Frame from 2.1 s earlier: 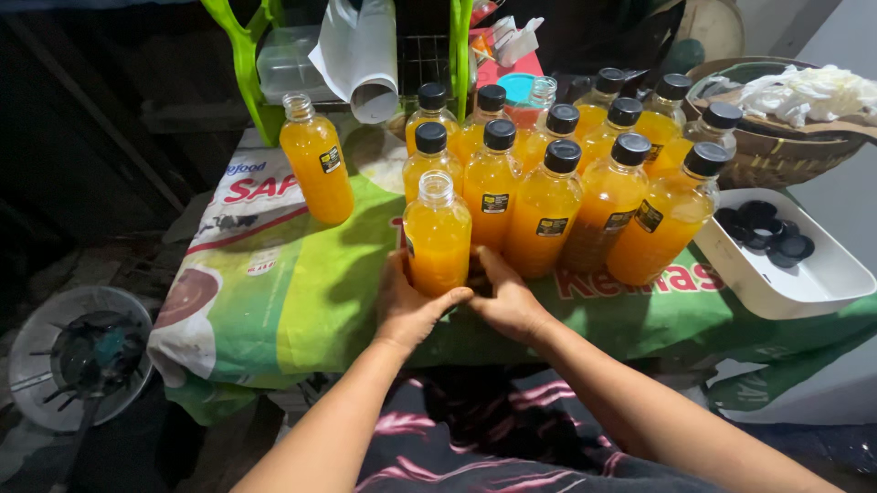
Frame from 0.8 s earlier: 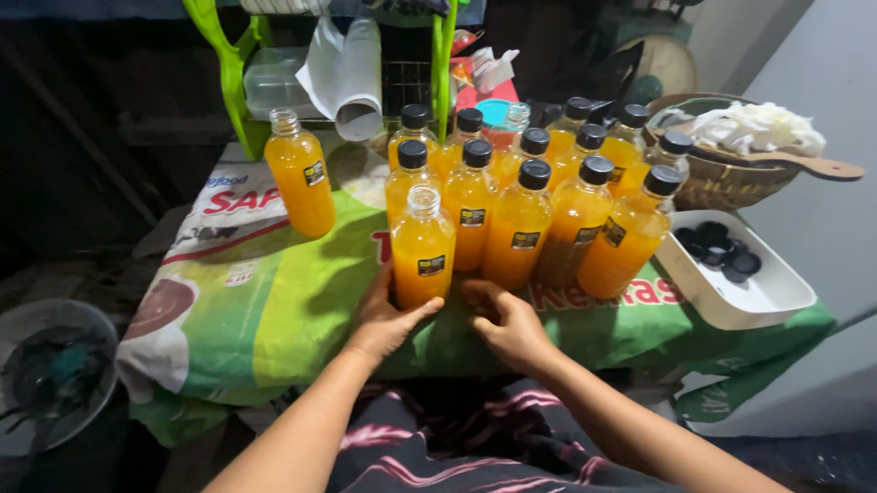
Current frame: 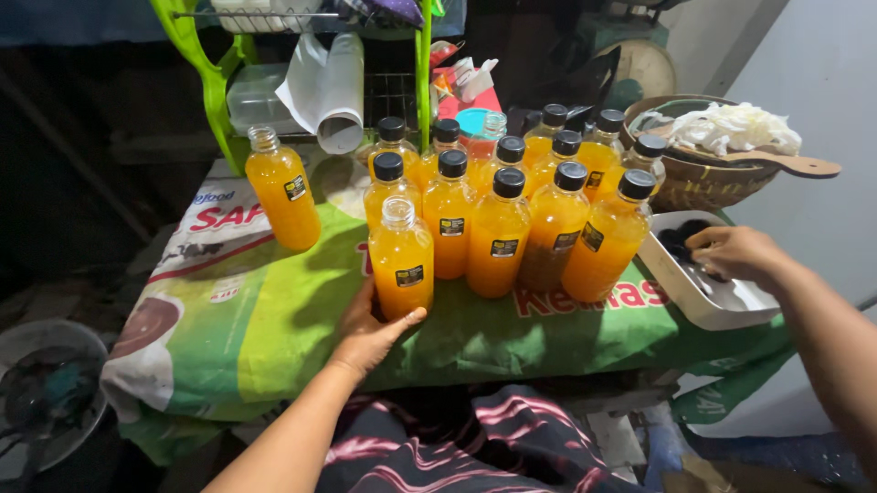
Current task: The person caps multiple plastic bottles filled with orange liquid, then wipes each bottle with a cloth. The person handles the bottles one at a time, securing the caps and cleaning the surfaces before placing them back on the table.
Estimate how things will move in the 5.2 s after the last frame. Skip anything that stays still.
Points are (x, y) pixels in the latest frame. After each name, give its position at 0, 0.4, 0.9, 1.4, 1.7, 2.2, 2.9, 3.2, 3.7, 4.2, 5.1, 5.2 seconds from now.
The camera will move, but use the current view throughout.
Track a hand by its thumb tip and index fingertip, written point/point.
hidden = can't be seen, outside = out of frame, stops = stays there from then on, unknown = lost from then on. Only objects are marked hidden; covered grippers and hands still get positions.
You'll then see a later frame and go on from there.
left hand: (423, 312)/(399, 274) (423, 309)/(398, 276) (423, 310)/(398, 275) (425, 314)/(400, 276) (424, 313)/(400, 276) (424, 311)/(398, 277) (417, 298)/(388, 258) (433, 243)/(373, 177) (418, 223)/(382, 173) (420, 226)/(389, 185) (419, 222)/(380, 176) (420, 223)/(381, 176)
right hand: (697, 257)/(694, 249) (674, 264)/(680, 241) (662, 277)/(672, 256) (676, 282)/(667, 262) (686, 260)/(688, 247) (752, 116)/(753, 101) (384, 180)/(378, 149) (385, 203)/(378, 174) (389, 198)/(391, 186) (384, 208)/(402, 205) (397, 209)/(390, 192) (397, 211)/(389, 193)

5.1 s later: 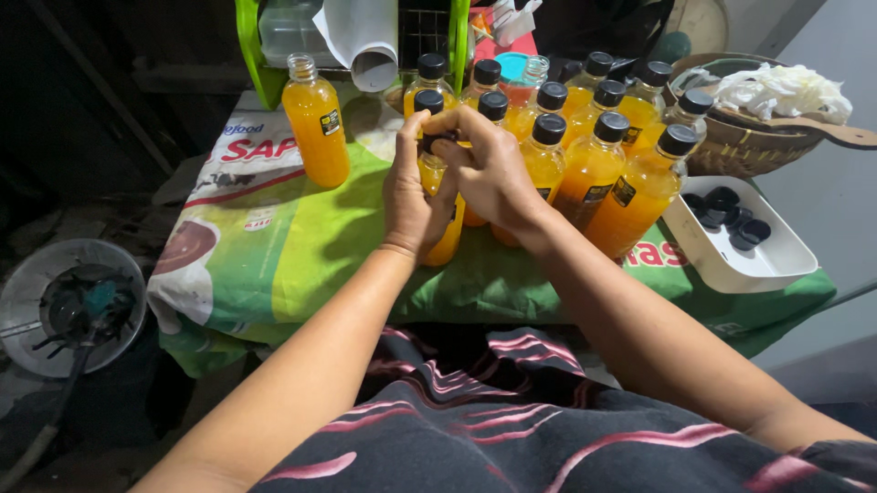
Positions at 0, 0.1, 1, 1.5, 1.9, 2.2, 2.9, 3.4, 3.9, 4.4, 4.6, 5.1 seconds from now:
right hand: (441, 147)/(435, 129) (440, 149)/(434, 129) (427, 153)/(440, 132) (422, 151)/(438, 123) (442, 154)/(422, 132) (441, 157)/(428, 131) (422, 142)/(450, 120) (424, 140)/(429, 117) (418, 147)/(431, 114) (441, 148)/(416, 125) (443, 147)/(416, 130) (416, 146)/(449, 119)

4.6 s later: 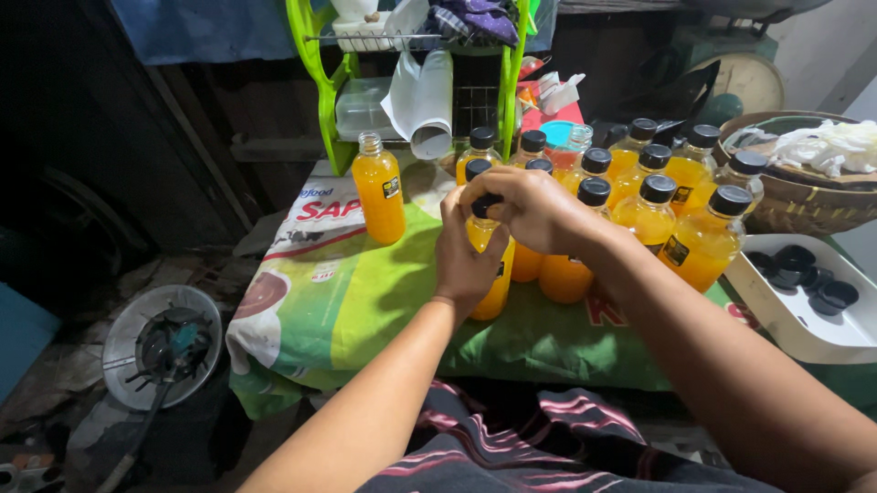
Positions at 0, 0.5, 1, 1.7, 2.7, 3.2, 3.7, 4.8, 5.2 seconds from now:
right hand: (491, 215)/(467, 201) (467, 214)/(496, 191) (476, 226)/(466, 195) (472, 218)/(468, 179) (474, 221)/(470, 192) (462, 218)/(481, 185) (481, 222)/(461, 201) (474, 224)/(465, 195) (465, 222)/(482, 185)

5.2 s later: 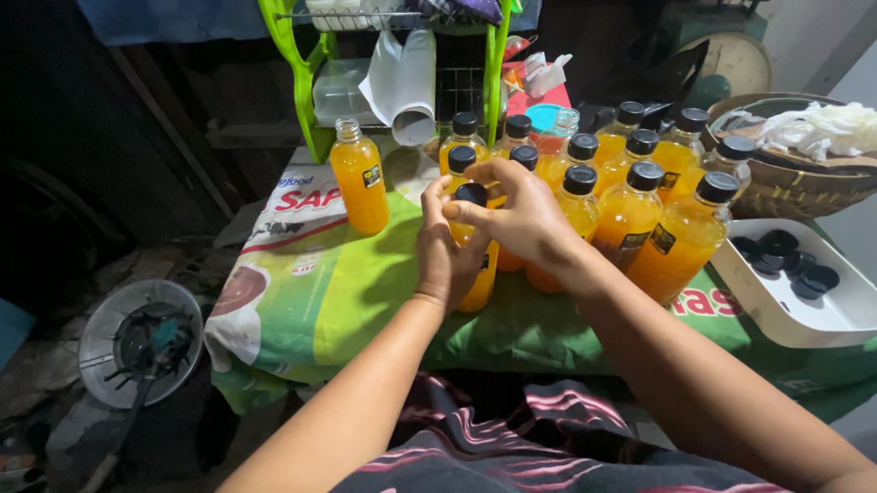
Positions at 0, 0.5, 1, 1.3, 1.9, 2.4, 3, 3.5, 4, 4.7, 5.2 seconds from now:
plastic bottle of orange juice: (473, 257) (475, 259) (472, 261) (473, 260) (473, 252) (491, 259) (522, 258) (513, 247) stops
plastic bottle of orange juice: (358, 181) (358, 181) (358, 181) (358, 181) (358, 181) (358, 181) (358, 181) (358, 181) (364, 174) (377, 182) (409, 233)
black bottle cap: (470, 194) (474, 195) (469, 200) (471, 199) (473, 202) (490, 203) (526, 202) (522, 195) stops
left hand: (495, 222)/(448, 176) (497, 228)/(450, 177) (498, 225)/(446, 179) (496, 232)/(447, 179) (478, 276)/(442, 225) (482, 315)/(459, 280) (503, 315)/(479, 272) (406, 272)/(373, 243) (400, 209)/(340, 186) (408, 207)/(366, 183) (440, 265)/(400, 241)
right hand: (452, 213)/(470, 174) (455, 208)/(463, 180) (462, 213)/(456, 183) (456, 210)/(457, 184) (474, 259)/(496, 224) (497, 311)/(510, 283) (522, 308)/(542, 294) (430, 326)/(425, 297) (412, 329)/(410, 297) (417, 325)/(416, 294) (425, 325)/(428, 311)

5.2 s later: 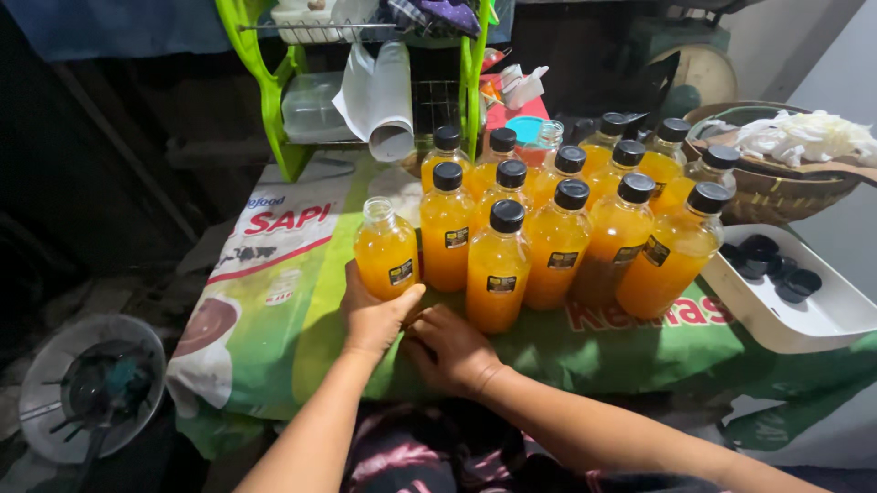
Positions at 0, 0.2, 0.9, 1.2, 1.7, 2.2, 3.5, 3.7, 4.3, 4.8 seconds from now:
plastic bottle of orange juice: (386, 255) (394, 258) (425, 269) (428, 269) (425, 270) (415, 277) (410, 291) (410, 291) (413, 293) (418, 285)
black bottle cap: (798, 285) (798, 285) (798, 285) (786, 288) (808, 250) (839, 196) (409, 228) stops
left hand: (419, 285)/(376, 261) (427, 291)/(384, 263) (460, 306)/(417, 270) (461, 305)/(417, 275) (459, 305)/(415, 267) (448, 317)/(404, 281) (396, 209)/(416, 207) (397, 211)/(415, 208) (387, 222)/(405, 219) (448, 278)/(423, 212)
right hand: (407, 350)/(409, 335) (422, 352)/(416, 332) (663, 299)/(650, 308) (786, 276)/(790, 275) (755, 288)/(757, 280) (794, 194)/(823, 164) (394, 242)/(395, 197) (396, 242)/(395, 197) (394, 243)/(391, 192) (415, 236)/(386, 210)

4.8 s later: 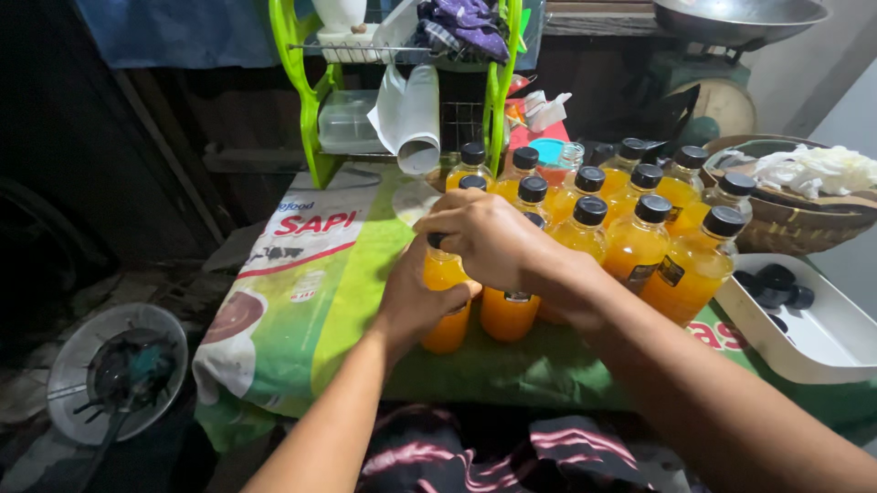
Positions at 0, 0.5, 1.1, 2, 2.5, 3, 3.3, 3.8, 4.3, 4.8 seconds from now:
left hand: (472, 289)/(451, 227) (472, 293)/(449, 242) (472, 295)/(448, 250) (470, 293)/(449, 246) (473, 293)/(445, 248) (471, 312)/(424, 252) (414, 282)/(436, 268) (463, 351)/(429, 300) (466, 353)/(438, 308) (463, 362)/(440, 307)
right hand: (443, 248)/(418, 223) (438, 254)/(427, 234) (433, 260)/(425, 225) (433, 261)/(421, 226) (429, 254)/(429, 217) (431, 276)/(444, 215) (454, 328)/(471, 256) (525, 353)/(532, 346) (522, 353)/(534, 352) (516, 351)/(534, 352)

